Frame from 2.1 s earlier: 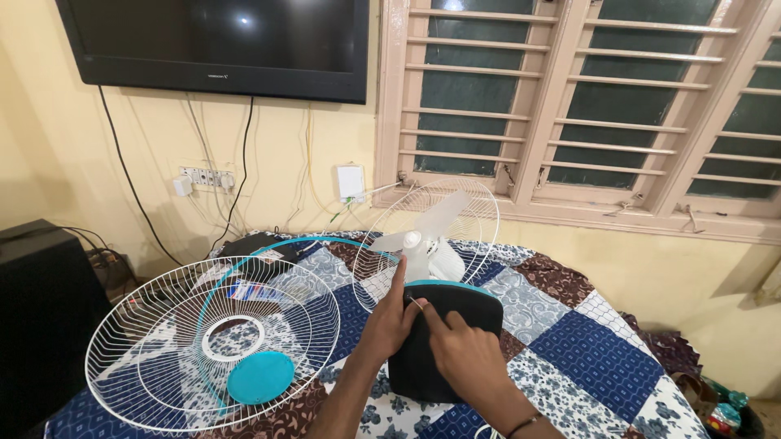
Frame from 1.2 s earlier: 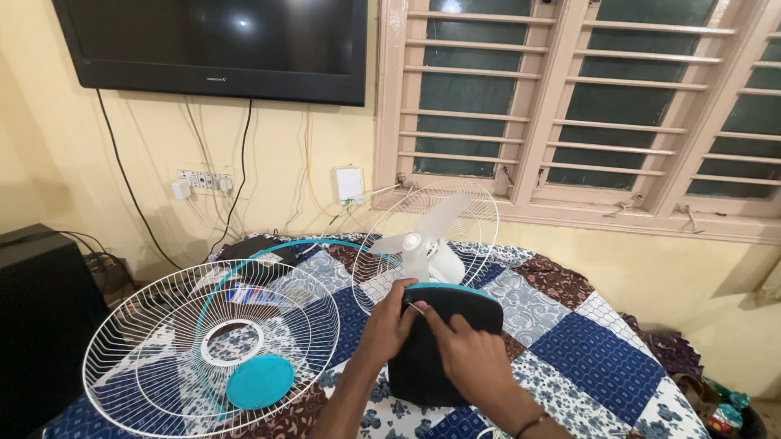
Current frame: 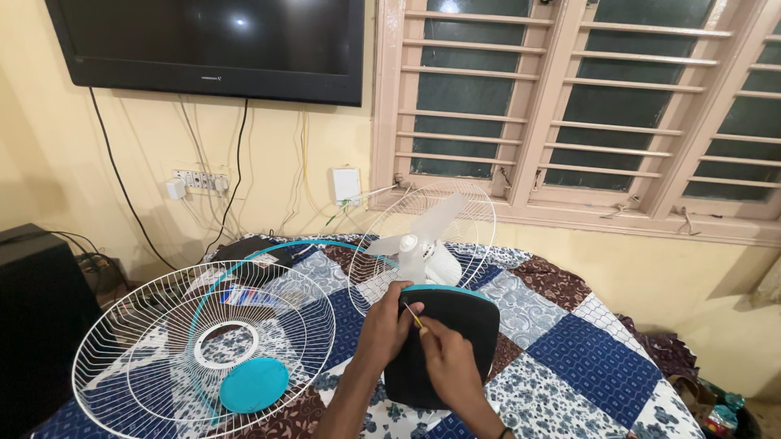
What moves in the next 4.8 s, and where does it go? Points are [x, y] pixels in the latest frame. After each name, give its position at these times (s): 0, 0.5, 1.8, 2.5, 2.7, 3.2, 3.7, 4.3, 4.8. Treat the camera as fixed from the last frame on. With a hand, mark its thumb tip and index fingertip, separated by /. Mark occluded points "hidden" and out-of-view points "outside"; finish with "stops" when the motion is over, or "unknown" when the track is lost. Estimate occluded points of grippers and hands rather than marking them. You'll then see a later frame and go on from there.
yellow-handled screwdriver: [420, 324] [429, 334] [418, 315] [424, 315] [428, 320] [450, 342] [426, 324] [422, 322] [413, 318]
left hand: [421, 303]/[409, 284] [419, 303]/[409, 284] [418, 300]/[408, 285] [419, 302]/[407, 286] [420, 301]/[408, 285] [419, 301]/[407, 287] [413, 300]/[406, 285] [422, 321]/[406, 287] [420, 320]/[404, 285]
right hand: [423, 327]/[420, 317] [438, 336]/[428, 338] [434, 344]/[427, 312] [431, 318]/[428, 312] [435, 322]/[432, 317] [459, 342]/[441, 342] [436, 349]/[433, 324] [435, 348]/[430, 320] [425, 343]/[422, 318]

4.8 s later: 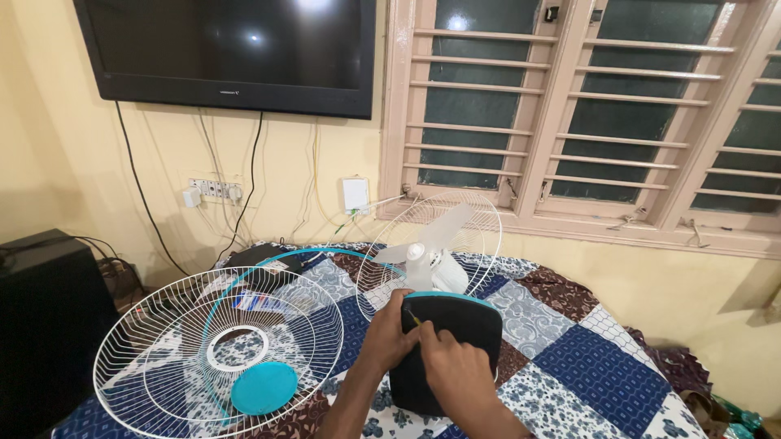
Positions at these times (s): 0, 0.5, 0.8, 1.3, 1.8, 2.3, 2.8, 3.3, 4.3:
yellow-handled screwdriver: [420, 326] [423, 332] [427, 336] [456, 332] [438, 330] [431, 328] [425, 326] [425, 332] [430, 326]
left hand: [427, 328]/[412, 293] [431, 329]/[413, 295] [433, 328]/[413, 294] [432, 326]/[416, 294] [421, 308]/[413, 294] stops
right hand: [432, 351]/[429, 326] [425, 339]/[433, 342] [437, 339]/[435, 345] [471, 334]/[461, 341] [445, 349]/[444, 325] [437, 345]/[439, 324] [427, 337]/[433, 335] [432, 339]/[429, 341] [459, 353]/[438, 324]

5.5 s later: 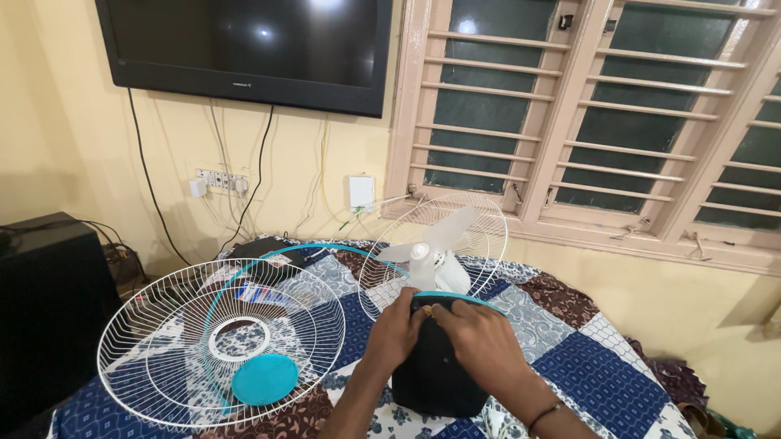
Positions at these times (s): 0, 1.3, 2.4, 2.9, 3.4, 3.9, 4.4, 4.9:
yellow-handled screwdriver: [430, 310] [438, 330] [443, 332] [438, 326] [436, 328] [438, 334] [470, 345] [489, 357]
right hand: [453, 330]/[435, 306] [442, 332]/[443, 333] [445, 344]/[449, 325] [440, 331]/[448, 341] [440, 335]/[442, 334] [448, 334]/[434, 353] [478, 345]/[461, 361] [499, 363]/[482, 375]

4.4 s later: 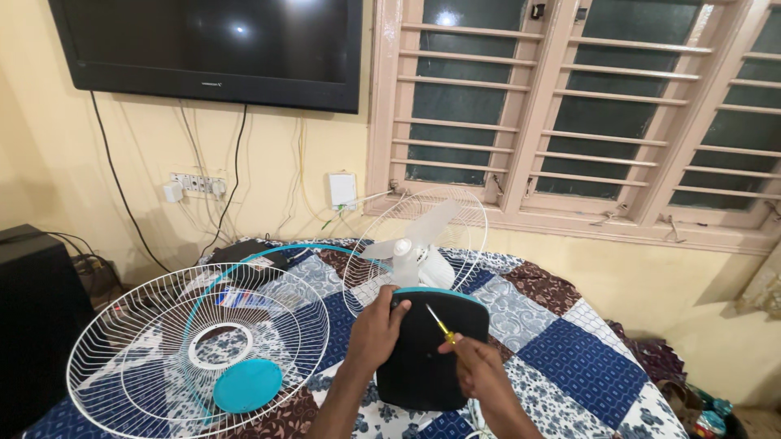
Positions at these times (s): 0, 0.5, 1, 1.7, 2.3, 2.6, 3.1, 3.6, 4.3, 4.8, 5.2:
yellow-handled screwdriver: [450, 338] [470, 349] [506, 374] [549, 398] [550, 402] [551, 401] [532, 402] [529, 412] stops
white wire front fan grille: [216, 346] [216, 346] [216, 346] [216, 346] [216, 346] [216, 346] [216, 346] [216, 346] [216, 346] [213, 350] [244, 329]
round teal plastic cap: [248, 385] [248, 385] [248, 385] [248, 385] [248, 385] [248, 385] [248, 385] [248, 385] [248, 385] [244, 387] [266, 364]
left hand: [408, 301]/[397, 290] [399, 343]/[372, 314] [382, 396]/[378, 376] [510, 405]/[512, 394] [504, 398]/[512, 387] [476, 400]/[482, 394] [438, 392]/[432, 378] [346, 386]/[337, 375] [357, 401]/[352, 379] [293, 401]/[293, 395] [297, 395]/[302, 382]
right hand: [458, 337]/[442, 354] [480, 353]/[464, 366] [510, 381]/[507, 376] [546, 408]/[551, 405] [547, 402]/[546, 398] [547, 398]/[553, 394] [532, 405]/[537, 400] [469, 381]/[497, 346] [441, 374]/[463, 352] [438, 377]/[462, 361] [388, 418]/[398, 388]

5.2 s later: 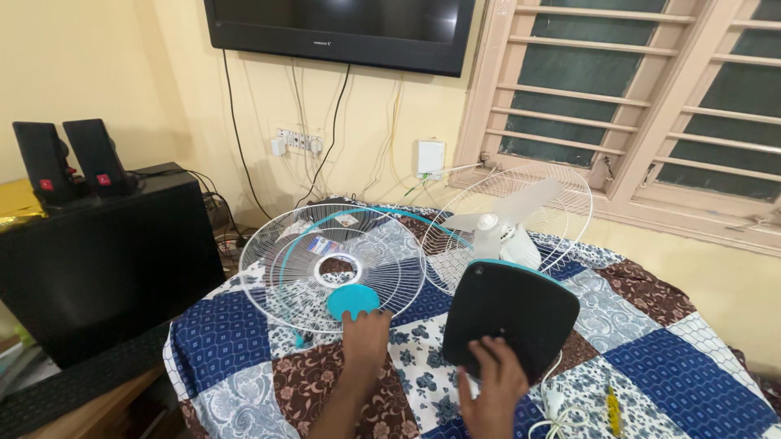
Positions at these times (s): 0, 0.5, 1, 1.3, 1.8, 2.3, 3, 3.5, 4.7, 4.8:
small black rubber foot with screw: hidden hidden hidden hidden hidden hidden [515, 321] [512, 334] [497, 319] [504, 324]
left hand: [378, 334]/[383, 324] [351, 337]/[346, 321] [313, 343]/[300, 337] [324, 350]/[315, 342] [335, 349]/[337, 341] [391, 341]/[385, 329] [519, 325]/[512, 315] [514, 334]/[505, 325] [491, 322]/[493, 313] [499, 327]/[501, 317]
right hand: [462, 371]/[476, 347] [427, 378]/[425, 366] [407, 378]/[404, 368] [385, 372]/[383, 362] [412, 368]/[413, 359] [452, 367]/[453, 357] [541, 356]/[541, 341] [521, 347]/[521, 333] [539, 344]/[551, 322] [524, 345]/[525, 326]

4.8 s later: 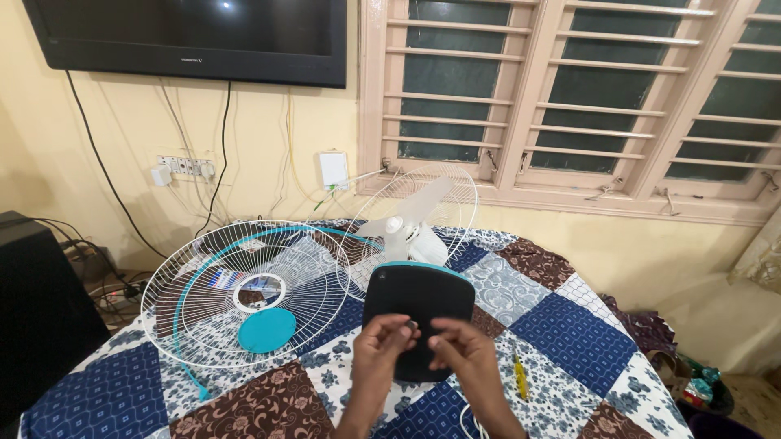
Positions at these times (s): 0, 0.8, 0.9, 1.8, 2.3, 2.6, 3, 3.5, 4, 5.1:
small black rubber foot with screw: [411, 324] [426, 340] [424, 335] [441, 312] [437, 315] [436, 324] [444, 325] [440, 331] [428, 335] [427, 293]
left hand: [407, 329]/[408, 319] [418, 344]/[418, 332] [416, 342]/[415, 326] [435, 319]/[439, 303] [431, 321]/[433, 308] [428, 330]/[432, 313] [430, 336]/[431, 316] [434, 339]/[439, 322] [422, 343]/[423, 328] [426, 303]/[429, 291]
right hand: [431, 341]/[431, 321] [432, 344]/[424, 339] [433, 342]/[426, 335] [447, 318]/[442, 312] [442, 322]/[435, 315] [442, 331]/[437, 323] [449, 335]/[445, 326] [443, 338]/[439, 334] [440, 348]/[436, 337] [470, 338]/[467, 339]

